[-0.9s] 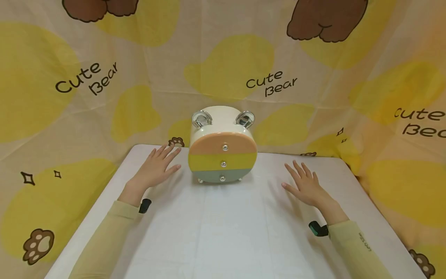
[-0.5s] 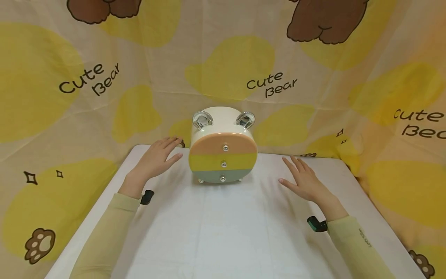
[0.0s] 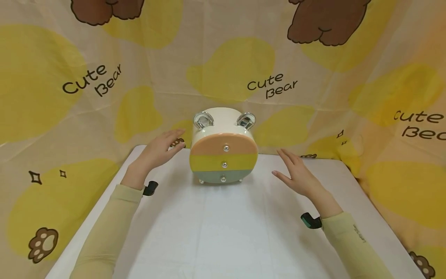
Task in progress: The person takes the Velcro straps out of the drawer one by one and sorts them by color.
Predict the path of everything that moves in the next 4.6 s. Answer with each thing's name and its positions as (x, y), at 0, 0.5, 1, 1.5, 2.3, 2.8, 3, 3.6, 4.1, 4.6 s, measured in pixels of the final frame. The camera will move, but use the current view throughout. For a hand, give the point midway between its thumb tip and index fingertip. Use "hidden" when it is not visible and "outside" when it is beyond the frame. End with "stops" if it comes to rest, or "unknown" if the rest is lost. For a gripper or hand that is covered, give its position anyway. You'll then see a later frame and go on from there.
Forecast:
left hand: (181, 138) (186, 132) (190, 130) (193, 131) (194, 136) stops
right hand: (273, 162) (262, 156) (248, 151) (233, 152) (225, 149) (223, 149) (223, 149) (223, 150) (224, 152) (225, 155)

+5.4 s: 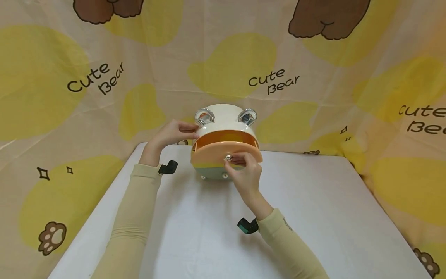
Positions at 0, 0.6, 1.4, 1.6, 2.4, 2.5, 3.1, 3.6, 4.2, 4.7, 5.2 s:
orange drawer with silver knob: (226, 149) (227, 153) (227, 156) (227, 156) (227, 160) stops
right hand: (225, 159) (227, 165) (227, 170) (227, 171) (228, 176) (228, 177) (227, 179) (227, 180) (232, 184) (254, 176) (264, 154)

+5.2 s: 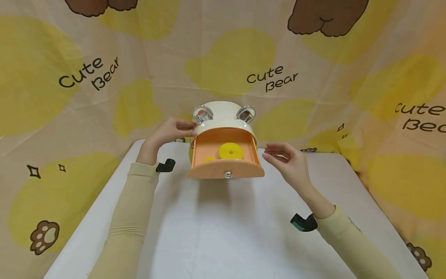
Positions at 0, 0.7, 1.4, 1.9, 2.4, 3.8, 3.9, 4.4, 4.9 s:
large yellow Velcro roll: (231, 152) (231, 152) (231, 152) (231, 152) (232, 152) (234, 149) (235, 149) (242, 145) (257, 143)
right hand: (264, 152) (244, 142) (229, 147) (230, 149) (231, 150) (230, 148) (231, 147) (237, 145) (253, 141)

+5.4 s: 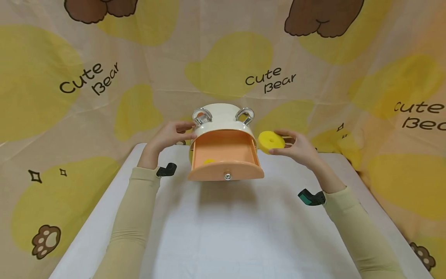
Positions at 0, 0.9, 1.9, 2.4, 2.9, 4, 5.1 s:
large yellow Velcro roll: (271, 141) (285, 149) (281, 163) (281, 166) (281, 169) stops
right hand: (270, 141) (285, 149) (281, 164) (281, 165) (280, 168) (281, 170) (293, 166)

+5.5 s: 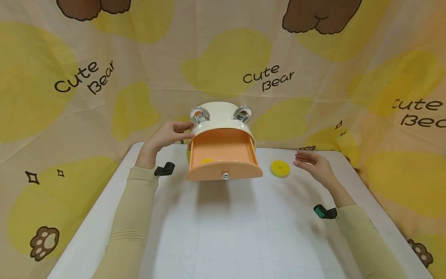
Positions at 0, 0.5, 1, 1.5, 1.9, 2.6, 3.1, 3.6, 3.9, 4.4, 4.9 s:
right hand: (294, 157) (286, 151) (271, 148) (255, 145) (238, 147) (220, 154) (215, 158) (213, 164) (209, 164) (203, 165) (202, 165)

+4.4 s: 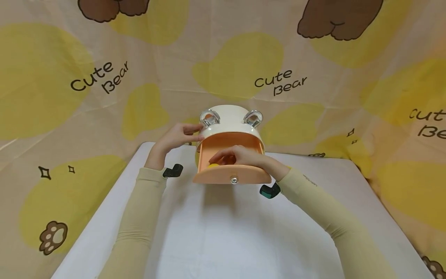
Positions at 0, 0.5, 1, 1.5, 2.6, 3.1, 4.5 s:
small yellow Velcro roll: (214, 166) (214, 166) (221, 164) (232, 159) (274, 155) (288, 157) (306, 171)
right hand: (213, 167) (212, 168) (218, 167) (229, 161) (270, 157) (285, 159) (303, 171)

